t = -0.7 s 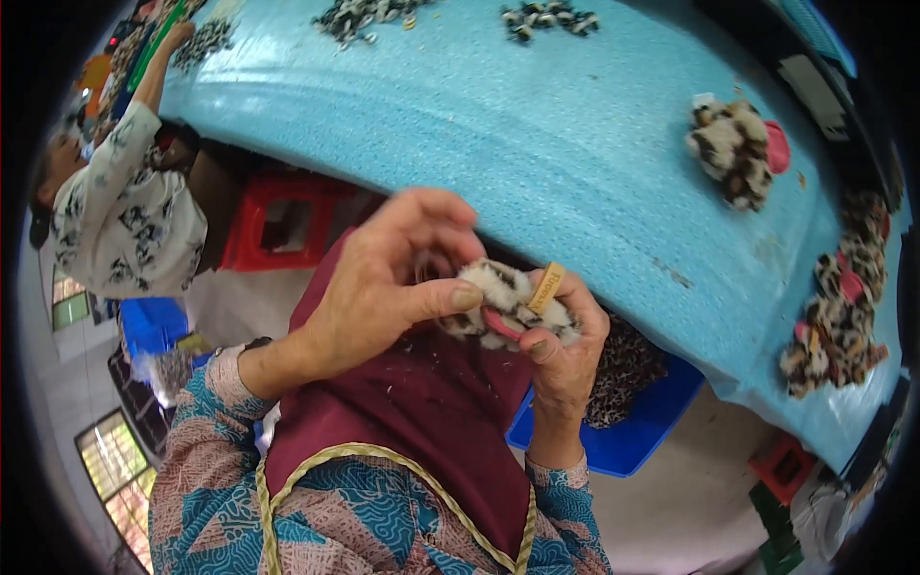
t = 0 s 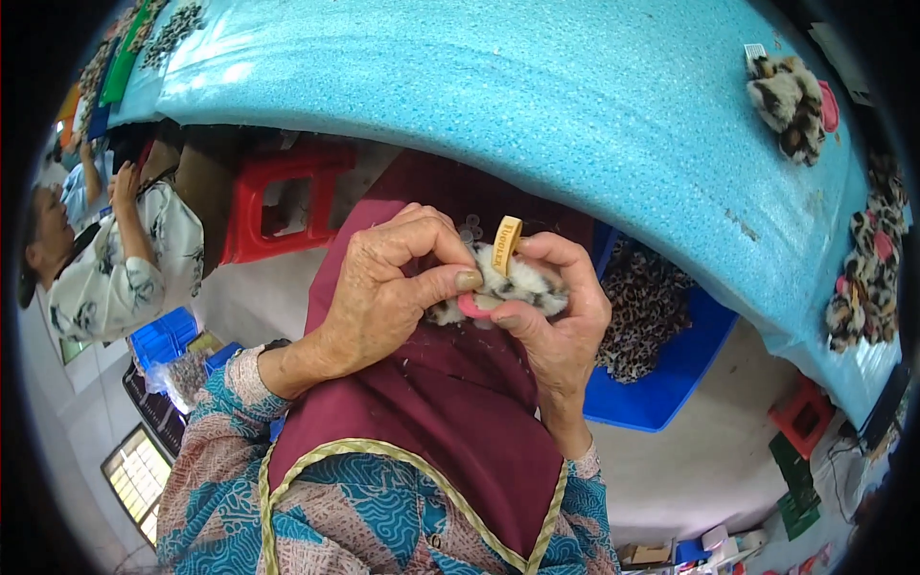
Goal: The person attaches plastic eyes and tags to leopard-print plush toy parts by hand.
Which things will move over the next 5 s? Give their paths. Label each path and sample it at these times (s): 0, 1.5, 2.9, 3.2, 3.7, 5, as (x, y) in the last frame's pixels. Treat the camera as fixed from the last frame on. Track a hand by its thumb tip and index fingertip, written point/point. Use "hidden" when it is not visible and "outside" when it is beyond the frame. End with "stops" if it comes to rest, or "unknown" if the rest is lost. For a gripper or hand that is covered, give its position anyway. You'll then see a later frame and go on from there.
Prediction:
leopard-print plush toy part with a tan tag: (500, 289) (450, 282) (426, 294) (420, 295) (441, 302) (471, 283)
left hand: (474, 282)/(468, 279) (434, 267)/(423, 272) (427, 297)/(421, 265) (426, 305)/(430, 269) (433, 307)/(429, 250) (459, 295)/(467, 274)
right hand: (488, 314)/(526, 246) (448, 280)/(456, 232) (448, 297)/(455, 300) (428, 326)/(438, 319) (458, 303)/(465, 296) (492, 257)/(491, 252)

